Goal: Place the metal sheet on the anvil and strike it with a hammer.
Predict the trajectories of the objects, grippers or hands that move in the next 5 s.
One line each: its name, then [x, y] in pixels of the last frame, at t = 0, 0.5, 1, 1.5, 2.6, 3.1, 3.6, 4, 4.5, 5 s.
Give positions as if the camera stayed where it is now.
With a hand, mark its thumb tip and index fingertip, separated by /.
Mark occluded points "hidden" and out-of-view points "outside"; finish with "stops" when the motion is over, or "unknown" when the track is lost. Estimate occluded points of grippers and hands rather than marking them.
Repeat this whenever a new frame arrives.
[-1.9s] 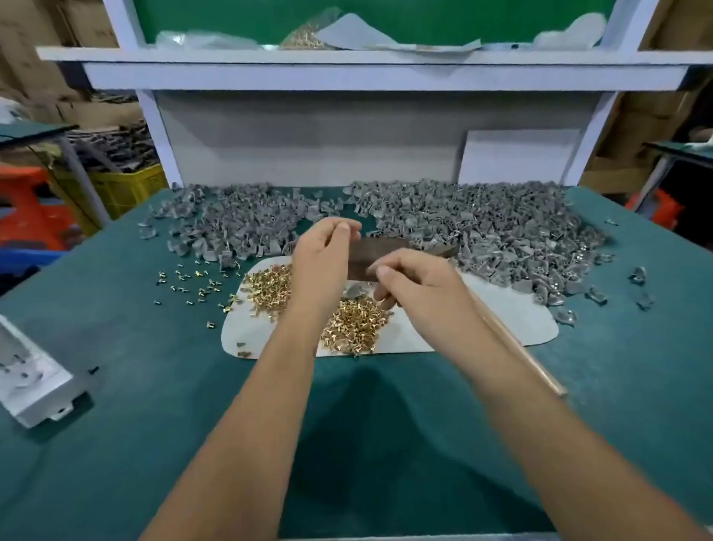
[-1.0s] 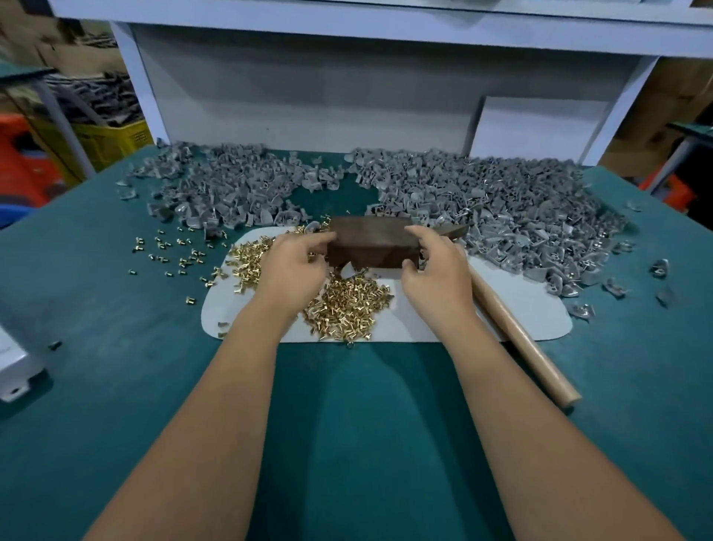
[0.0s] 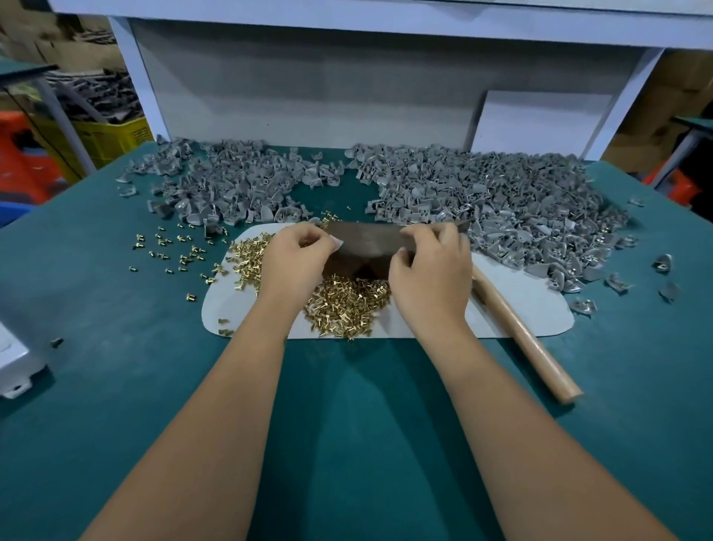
small grey bent metal piece: [335, 242] [358, 231] [355, 231] [357, 239] [359, 237] stops
left hand: [337, 236]/[337, 243] [347, 231]/[358, 224] [327, 231]/[340, 195] [342, 238]/[353, 218] [345, 237]/[356, 224] [353, 240]/[357, 213] [353, 240]/[351, 209] [353, 241]/[354, 208] [353, 240]/[356, 212] [357, 235]/[359, 236]
right hand: [406, 248]/[404, 231] [345, 288]/[347, 280] [339, 283]/[357, 277] [346, 295]/[346, 296] [384, 220]/[378, 213] [372, 239]/[355, 212] [373, 238]/[356, 194] [377, 236]/[360, 202] [367, 231]/[364, 233] [370, 232]/[366, 237]

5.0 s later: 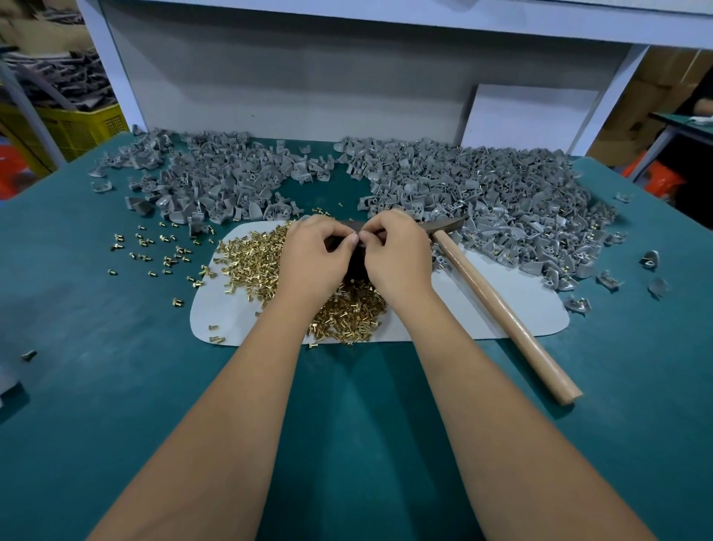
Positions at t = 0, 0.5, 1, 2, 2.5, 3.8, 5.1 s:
wooden-handled hammer: [497, 303] [497, 303] [497, 303] [497, 303] [497, 303] [493, 265] [492, 270]
right hand: [366, 231]/[361, 237] [365, 229]/[359, 233] [377, 218]/[365, 230] [364, 229]/[359, 235] [368, 232]/[361, 237] [449, 232]/[436, 185] [435, 241]/[412, 189]

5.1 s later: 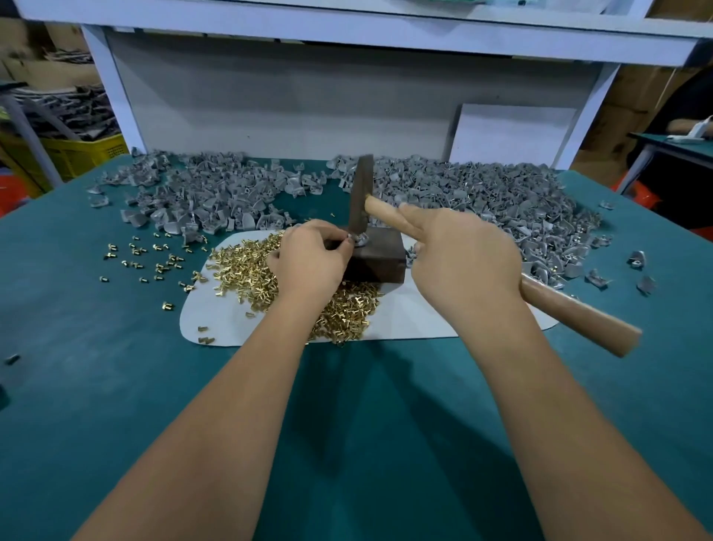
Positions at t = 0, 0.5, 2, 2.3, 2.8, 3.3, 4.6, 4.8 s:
wooden-handled hammer: [477, 259] [487, 255] [497, 308] [497, 308] [490, 304] [481, 268] [479, 258] [479, 241]
right hand: [422, 237]/[398, 188] [463, 234]/[456, 224] [360, 232]/[358, 238] [361, 234]/[357, 239] [452, 272]/[460, 266] [420, 230]/[411, 199] [409, 221]/[386, 172] [436, 198]/[427, 156]

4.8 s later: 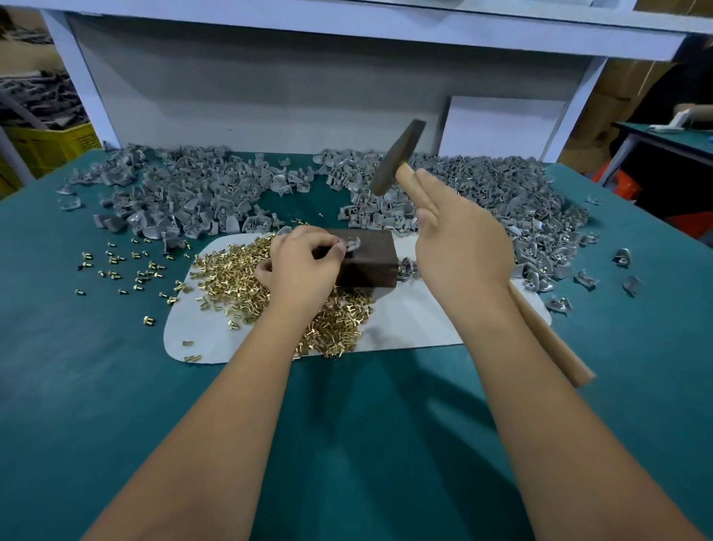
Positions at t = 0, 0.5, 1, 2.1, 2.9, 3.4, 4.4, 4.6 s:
wooden-handled hammer: [474, 252] [493, 307] [491, 316] [494, 309] [479, 272] [484, 256] [477, 273] [476, 257]
right hand: [429, 205]/[419, 161] [440, 236]/[451, 242] [353, 231]/[355, 241] [439, 236]/[447, 237] [414, 232]/[412, 227] [409, 224]/[372, 172] [405, 235]/[374, 191] [434, 213]/[424, 171]

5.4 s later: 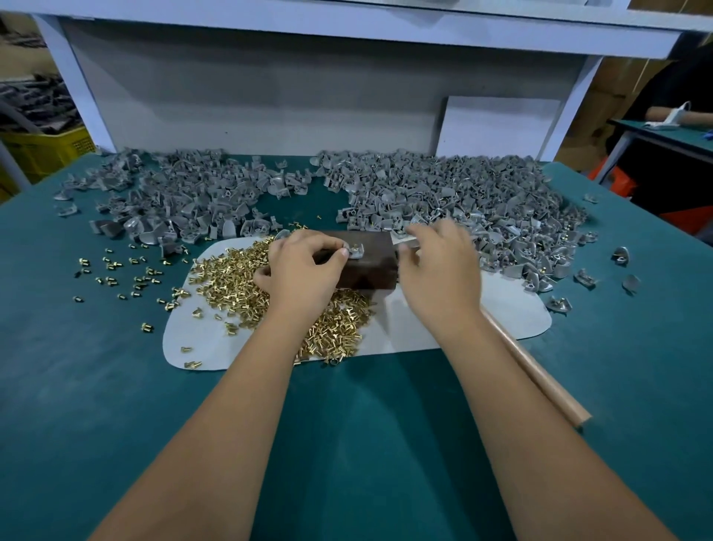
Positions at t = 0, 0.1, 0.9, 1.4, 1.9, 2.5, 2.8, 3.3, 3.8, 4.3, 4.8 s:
small grey bent metal piece: hidden hidden hidden [263, 232] [256, 210] [269, 211] [325, 219] [333, 238] [332, 236] [336, 245] [334, 244]
left hand: [344, 244]/[349, 248] [345, 245]/[351, 246] [249, 213]/[256, 192] [268, 234]/[271, 233] [249, 210]/[256, 207] [271, 215]/[268, 197] [324, 224]/[319, 215] [322, 225]/[324, 212] [329, 234]/[326, 233] [330, 242]/[332, 240] [331, 243]/[335, 238]
right hand: [402, 238]/[408, 223] [365, 243]/[371, 224] [350, 218]/[350, 204] [337, 232]/[335, 230] [250, 292]/[256, 282] [281, 269]/[267, 267] [341, 232]/[333, 211] [353, 227]/[346, 227] [357, 230]/[352, 227] [340, 237]/[335, 237] [337, 232]/[333, 233]

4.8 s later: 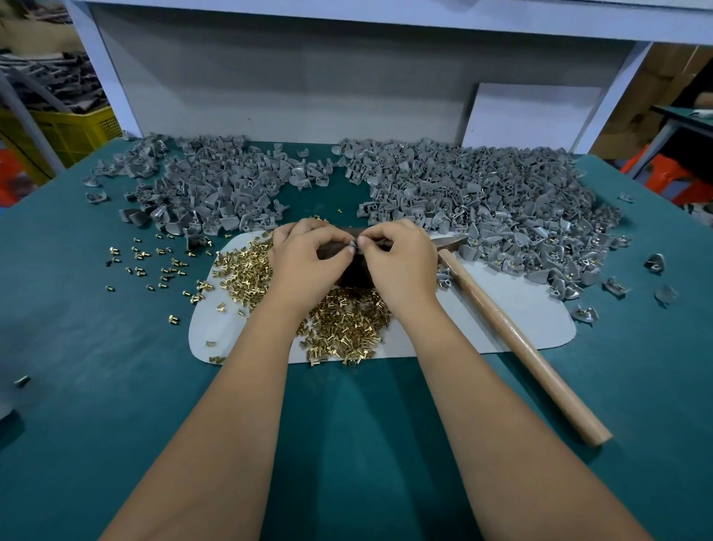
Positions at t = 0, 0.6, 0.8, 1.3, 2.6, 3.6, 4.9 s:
right hand: [359, 234]/[355, 234] [360, 239]/[355, 238] [361, 238]/[356, 243] [359, 238]/[356, 244] [363, 236]/[356, 242] [379, 224]/[362, 231] [366, 237]/[360, 239]

